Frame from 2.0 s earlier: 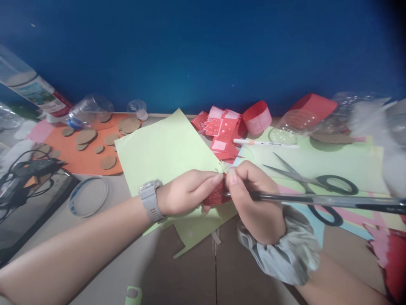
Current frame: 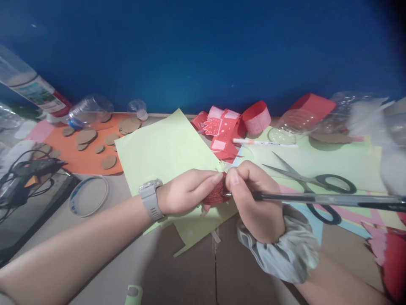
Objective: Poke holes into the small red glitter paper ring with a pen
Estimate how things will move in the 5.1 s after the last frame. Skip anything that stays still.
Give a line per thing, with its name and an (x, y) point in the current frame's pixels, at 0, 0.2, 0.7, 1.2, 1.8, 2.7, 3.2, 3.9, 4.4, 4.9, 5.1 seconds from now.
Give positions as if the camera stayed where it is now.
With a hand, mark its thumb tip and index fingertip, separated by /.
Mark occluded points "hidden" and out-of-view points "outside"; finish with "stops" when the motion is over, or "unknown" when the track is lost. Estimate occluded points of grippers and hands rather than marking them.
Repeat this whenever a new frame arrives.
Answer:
black and clear pen: (311, 198) (309, 199) (311, 196) (308, 195) (308, 196) (304, 198) (302, 197) (304, 196) (303, 195) (307, 197) (317, 193)

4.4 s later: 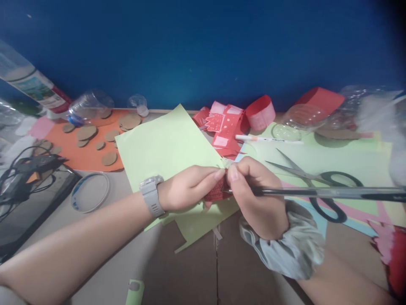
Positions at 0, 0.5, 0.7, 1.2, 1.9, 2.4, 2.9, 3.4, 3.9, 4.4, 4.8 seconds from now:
black and clear pen: (311, 192) (315, 194) (326, 189) (349, 180) (341, 197) (340, 201) (347, 201) (344, 195) (343, 194) (342, 196) (349, 186)
right hand: (229, 170)/(237, 189) (229, 169)/(238, 190) (233, 165)/(240, 187) (251, 155)/(248, 179) (236, 166)/(244, 187) (234, 168)/(242, 189) (236, 167)/(241, 188) (238, 164)/(244, 187) (237, 163)/(243, 186) (237, 164)/(242, 185) (246, 158)/(248, 182)

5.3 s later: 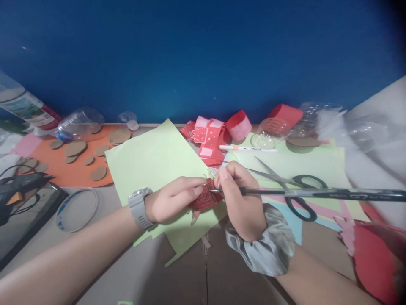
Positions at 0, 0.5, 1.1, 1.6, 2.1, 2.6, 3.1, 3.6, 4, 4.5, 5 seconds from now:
black and clear pen: (301, 193) (310, 202) (335, 216) (322, 209) (326, 224) (309, 199) (306, 192) (301, 194) (306, 219) (298, 200) (298, 188)
small red glitter paper ring: (206, 197) (207, 196) (212, 173) (214, 179) (213, 184) (209, 197) (210, 196) (209, 195) (209, 192) (204, 190) (203, 191)
left hand: (205, 187)/(203, 206) (204, 185)/(203, 206) (208, 181)/(212, 184) (211, 190)/(213, 189) (211, 187)/(216, 194) (209, 193)/(211, 206) (209, 190)/(206, 206) (209, 190)/(206, 206) (207, 189)/(210, 200) (205, 204)/(210, 198) (207, 201)/(207, 199)
right hand: (222, 169)/(224, 189) (228, 171)/(230, 193) (247, 164)/(239, 183) (246, 166)/(235, 185) (234, 172)/(233, 189) (224, 169)/(224, 190) (226, 167)/(225, 189) (222, 169)/(224, 190) (234, 177)/(233, 198) (223, 176)/(224, 197) (218, 173)/(221, 193)

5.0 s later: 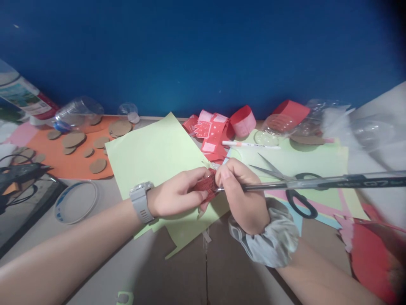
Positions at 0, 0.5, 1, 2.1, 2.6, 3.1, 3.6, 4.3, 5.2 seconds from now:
black and clear pen: (306, 184) (308, 187) (307, 184) (314, 186) (315, 187) (312, 183) (313, 183) (315, 181) (309, 182)

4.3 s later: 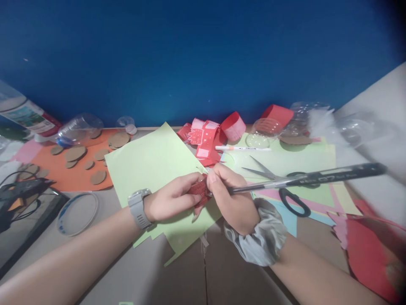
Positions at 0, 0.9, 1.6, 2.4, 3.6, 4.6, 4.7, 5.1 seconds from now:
black and clear pen: (295, 180) (290, 181) (282, 184) (277, 188) (283, 186) (282, 182) (282, 182) (286, 176)

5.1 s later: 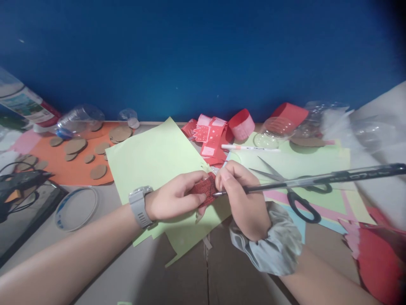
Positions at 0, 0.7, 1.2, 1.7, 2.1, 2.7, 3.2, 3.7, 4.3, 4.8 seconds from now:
black and clear pen: (304, 181) (305, 190) (300, 193) (295, 189) (294, 191) (296, 187) stops
right hand: (222, 169)/(227, 191) (216, 175)/(224, 194) (214, 179)/(225, 196) (213, 178)/(224, 196) (213, 178)/(224, 195) (216, 176)/(225, 195) (214, 177)/(224, 196) (214, 176)/(223, 196) (215, 175)/(224, 194) (218, 174)/(224, 193)

